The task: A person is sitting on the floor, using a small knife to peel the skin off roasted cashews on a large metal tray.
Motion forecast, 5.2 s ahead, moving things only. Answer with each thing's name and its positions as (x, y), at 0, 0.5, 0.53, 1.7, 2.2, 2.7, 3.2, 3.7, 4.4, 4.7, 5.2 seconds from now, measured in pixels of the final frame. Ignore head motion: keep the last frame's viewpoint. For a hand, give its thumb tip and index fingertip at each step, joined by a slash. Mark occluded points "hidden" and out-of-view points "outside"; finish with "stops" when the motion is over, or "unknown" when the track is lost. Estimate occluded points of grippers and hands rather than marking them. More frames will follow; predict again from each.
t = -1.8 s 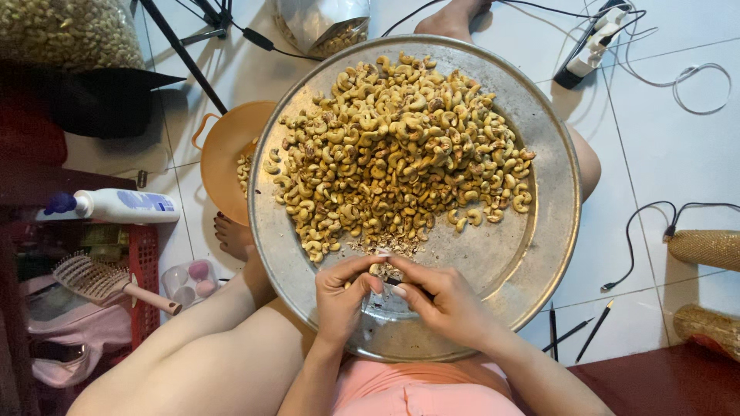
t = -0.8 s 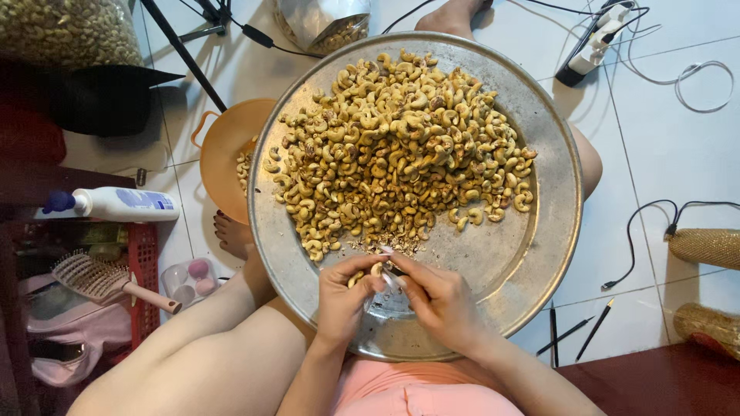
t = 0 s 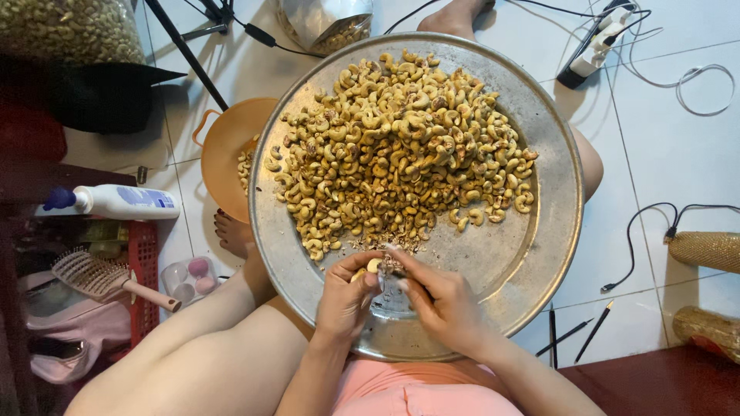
small dark peeling knife: (400, 275) (438, 259) (438, 259) (428, 265) (423, 275) (405, 281) (403, 280) (413, 269) (401, 270) (395, 273) (394, 269)
roasted cashew: hidden hidden hidden (361, 247) (369, 257) (382, 267) (381, 266) (367, 251) (373, 256) stops
left hand: (372, 279)/(381, 256) (311, 233)/(329, 246) (315, 231)/(327, 237) (354, 247)/(376, 235) (362, 267)/(383, 250) (378, 279)/(390, 260) (376, 278)/(390, 256) (358, 252)/(378, 244) (361, 250)/(388, 256) (361, 251)/(376, 283) (360, 253)/(380, 285)
right hand: (401, 286)/(391, 250) (430, 264)/(427, 230) (430, 264)/(427, 231) (420, 269)/(411, 236) (416, 277)/(407, 232) (402, 287)/(389, 244) (401, 286)/(385, 250) (405, 276)/(395, 236) (403, 281)/(390, 245) (400, 284)/(385, 252) (400, 280)/(383, 253)

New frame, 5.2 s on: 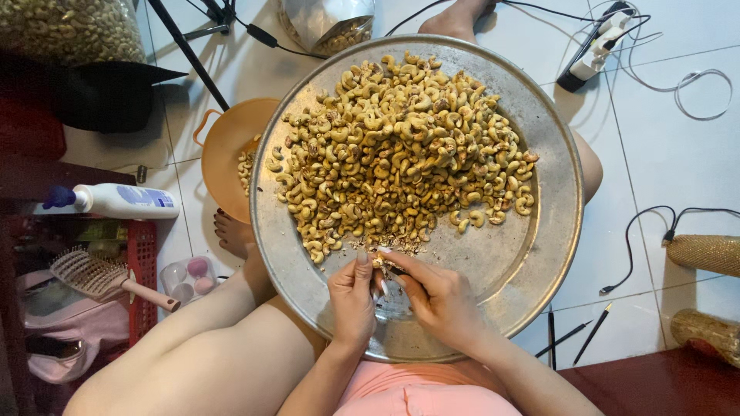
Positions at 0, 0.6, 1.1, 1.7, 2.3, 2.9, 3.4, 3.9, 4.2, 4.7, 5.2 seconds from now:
small dark peeling knife: (397, 270) (403, 269) (444, 256) (433, 262) (427, 271) (425, 275) (422, 278) (411, 269) stops
roasted cashew: hidden hidden hidden (367, 247) (390, 255) (395, 260) (398, 264) (392, 261) stops
left hand: (363, 254)/(382, 286) (367, 256)/(384, 289) (383, 229)/(363, 215) (361, 240)/(376, 243) (386, 259)/(401, 236) (394, 268)/(409, 251) (390, 272)/(407, 256) (388, 270)/(397, 251) (387, 264)/(396, 251) (386, 264)/(396, 252) (381, 260)/(392, 249)
right hand: (403, 281)/(385, 255) (405, 280)/(389, 256) (437, 263)/(426, 234) (428, 268)/(420, 224) (421, 275)/(409, 234) (421, 280)/(410, 229) (418, 284)/(401, 241) (415, 280)/(406, 246) (416, 273)/(409, 245) (412, 282)/(403, 247) (412, 278)/(399, 246)

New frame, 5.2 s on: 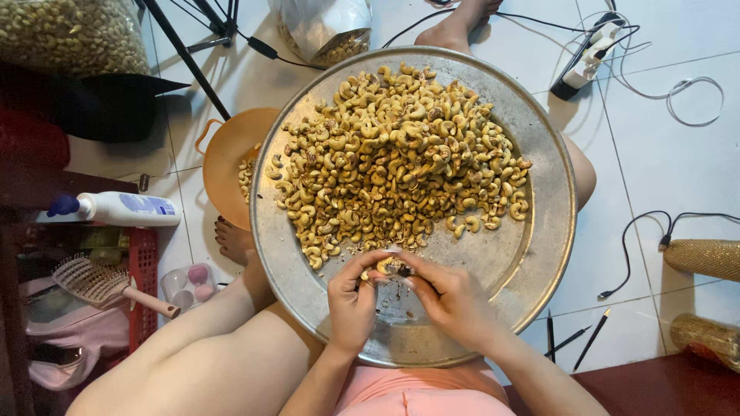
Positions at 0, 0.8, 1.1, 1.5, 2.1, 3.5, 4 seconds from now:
small dark peeling knife: (406, 272) (407, 270) (403, 270) (403, 272) hidden (427, 255) (424, 264)
left hand: (377, 265)/(388, 254) (386, 267)/(398, 257) (382, 266)/(384, 289) (379, 262)/(393, 253) (383, 271)/(388, 249) (364, 242)/(368, 250) (177, 162)/(198, 160)
right hand: (408, 283)/(395, 251) (413, 276)/(407, 246) (412, 280)/(394, 251) (408, 284)/(393, 248) (410, 277)/(391, 250) (422, 261)/(415, 225) (418, 268)/(407, 234)

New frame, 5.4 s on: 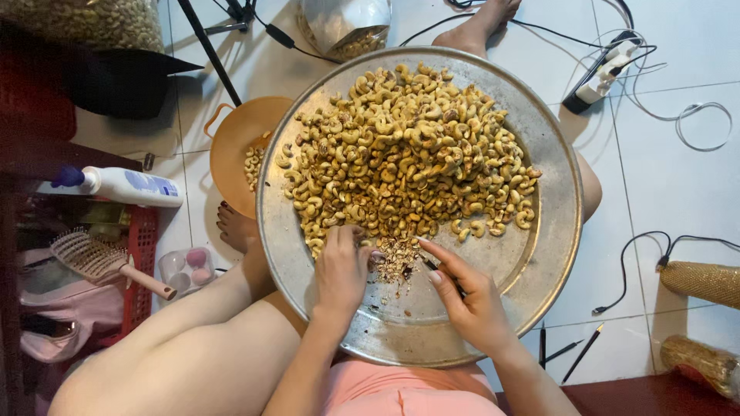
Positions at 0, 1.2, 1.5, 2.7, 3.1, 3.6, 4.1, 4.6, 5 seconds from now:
small dark peeling knife: (438, 268) (431, 270) (427, 275) (401, 289) (400, 289) (399, 281) (401, 284) (405, 286) (406, 277)
left hand: (371, 245)/(360, 232) (377, 264)/(383, 260) (380, 270)/(387, 254) (373, 280)/(388, 268) (374, 280)/(389, 268) (381, 286)/(386, 268) (378, 280)/(390, 269) (390, 280)/(395, 270) (392, 283)/(389, 269)
right hand: (432, 274)/(421, 241) (425, 274)/(415, 238) (423, 278)/(411, 242) (398, 295)/(381, 256) (399, 294)/(382, 256) (402, 290)/(393, 261) (404, 294)/(391, 258) (408, 295)/(390, 259) (409, 292)/(394, 266)

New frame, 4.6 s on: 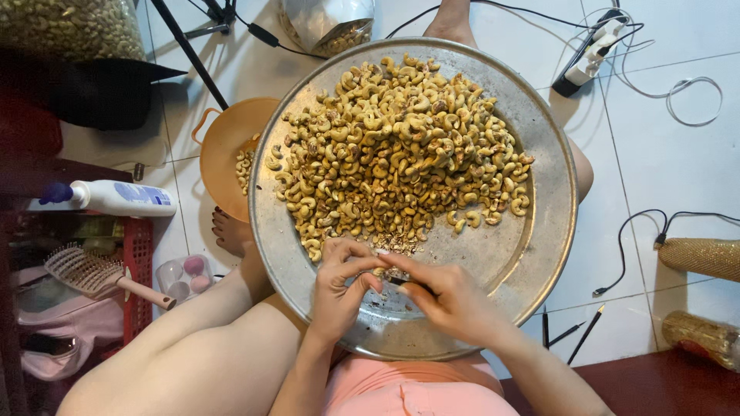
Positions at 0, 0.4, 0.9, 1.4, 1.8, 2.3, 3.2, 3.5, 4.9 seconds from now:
small dark peeling knife: (398, 281) (398, 272) (394, 280) (389, 271) (388, 272) (393, 272) (444, 265) (429, 270) (411, 275)
left hand: (383, 276)/(388, 266) (385, 279)/(382, 264) (358, 262)/(375, 254) (365, 267)/(383, 253) (363, 269)/(380, 254) (365, 270)/(383, 260) (373, 232)/(370, 226) (369, 232)/(370, 221) (368, 267)/(372, 245)
right hand: (402, 290)/(382, 255) (403, 286)/(385, 262) (394, 289)/(389, 245) (400, 281)/(384, 256) (400, 279)/(385, 257) (404, 284)/(390, 256) (439, 274)/(434, 240) (426, 279)/(416, 249) (398, 278)/(400, 221)

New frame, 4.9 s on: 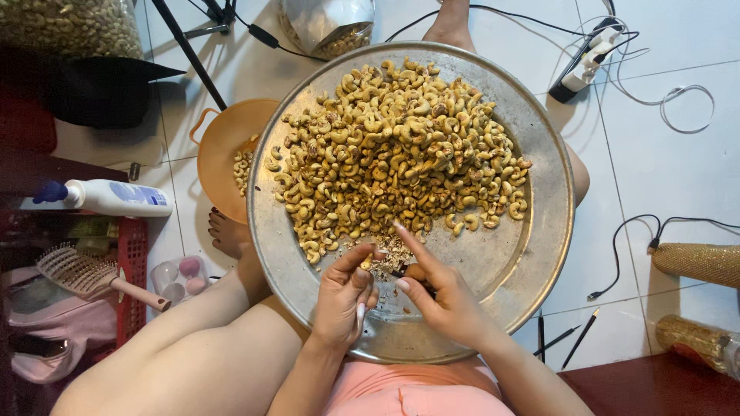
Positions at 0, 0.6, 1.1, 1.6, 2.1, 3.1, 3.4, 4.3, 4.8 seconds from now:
small dark peeling knife: (410, 278) (402, 281) (398, 271) (394, 273) (396, 274) (400, 272) (400, 271) (401, 269) hidden
left hand: (367, 270)/(371, 248) (374, 273)/(386, 258) (372, 275)/(385, 259) (371, 275)/(384, 258) (371, 269)/(384, 256) (374, 267)/(379, 248) (380, 269)/(377, 247) (378, 268)/(370, 248) (381, 270)/(377, 251)
right hand: (398, 282)/(400, 224) (398, 287)/(384, 242) (400, 275)/(392, 248) (404, 279)/(386, 254) (403, 287)/(388, 256) (405, 284)/(389, 253) (409, 282)/(389, 253) (406, 283)/(394, 246) (406, 274)/(392, 248)

